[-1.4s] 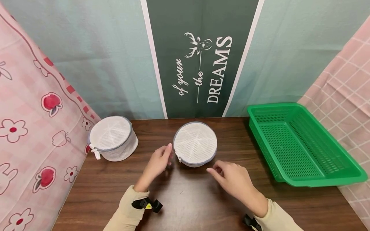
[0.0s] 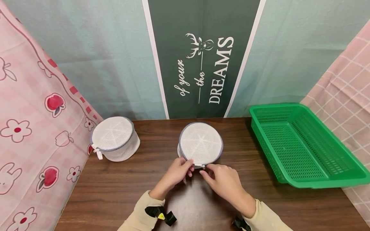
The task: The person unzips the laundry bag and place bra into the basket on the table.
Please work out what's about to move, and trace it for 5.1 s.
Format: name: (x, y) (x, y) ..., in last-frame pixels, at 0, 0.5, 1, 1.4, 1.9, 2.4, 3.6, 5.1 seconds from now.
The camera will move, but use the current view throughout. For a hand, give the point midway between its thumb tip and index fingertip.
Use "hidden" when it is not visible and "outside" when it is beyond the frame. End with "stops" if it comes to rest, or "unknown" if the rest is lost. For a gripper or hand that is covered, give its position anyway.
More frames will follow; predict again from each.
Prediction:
right hand: (209, 176) (210, 172) (212, 173) (212, 172) (213, 172) (212, 173) (213, 172) (229, 166)

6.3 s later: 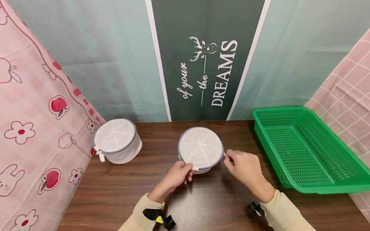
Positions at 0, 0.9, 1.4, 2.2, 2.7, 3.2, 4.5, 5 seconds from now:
left hand: (196, 171) (196, 172) (196, 171) (194, 166) (192, 161) (190, 159) (193, 161) (195, 160)
right hand: (236, 161) (237, 154) (236, 152) (238, 155) (238, 161) (236, 164) (229, 169) (227, 170)

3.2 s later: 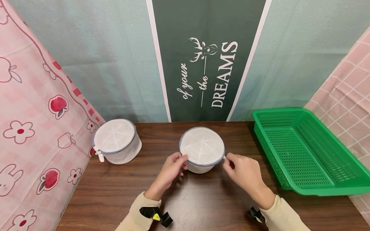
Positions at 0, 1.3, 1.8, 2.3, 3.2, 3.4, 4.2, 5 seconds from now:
left hand: (190, 160) (192, 161) (195, 161) (201, 165) (204, 168) stops
right hand: (236, 165) (229, 170) (226, 171) (221, 173) (214, 175) (214, 175) (216, 175) (223, 173)

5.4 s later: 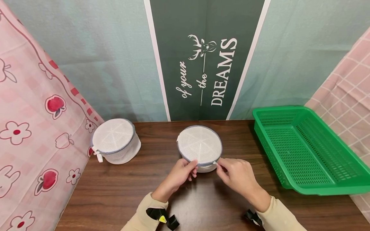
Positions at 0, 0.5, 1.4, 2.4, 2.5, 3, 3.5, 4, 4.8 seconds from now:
right hand: (227, 170) (232, 168) (237, 162) (237, 154) (237, 153) (236, 152) (239, 155) (238, 157) (237, 163)

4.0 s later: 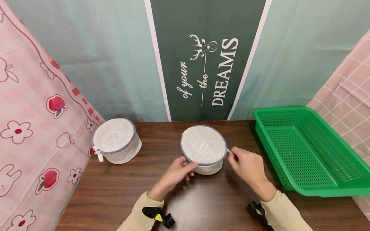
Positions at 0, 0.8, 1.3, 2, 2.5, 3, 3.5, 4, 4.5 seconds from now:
left hand: (200, 166) (197, 164) (200, 166) (204, 168) (207, 168) (207, 170) stops
right hand: (239, 157) (237, 164) (236, 168) (227, 172) (221, 175) stops

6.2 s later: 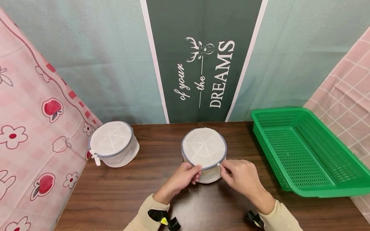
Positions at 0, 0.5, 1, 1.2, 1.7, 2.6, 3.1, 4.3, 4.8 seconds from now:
right hand: (231, 172) (236, 168) (238, 164) (239, 161) (239, 159) (239, 161) (239, 163) (228, 173) (221, 179)

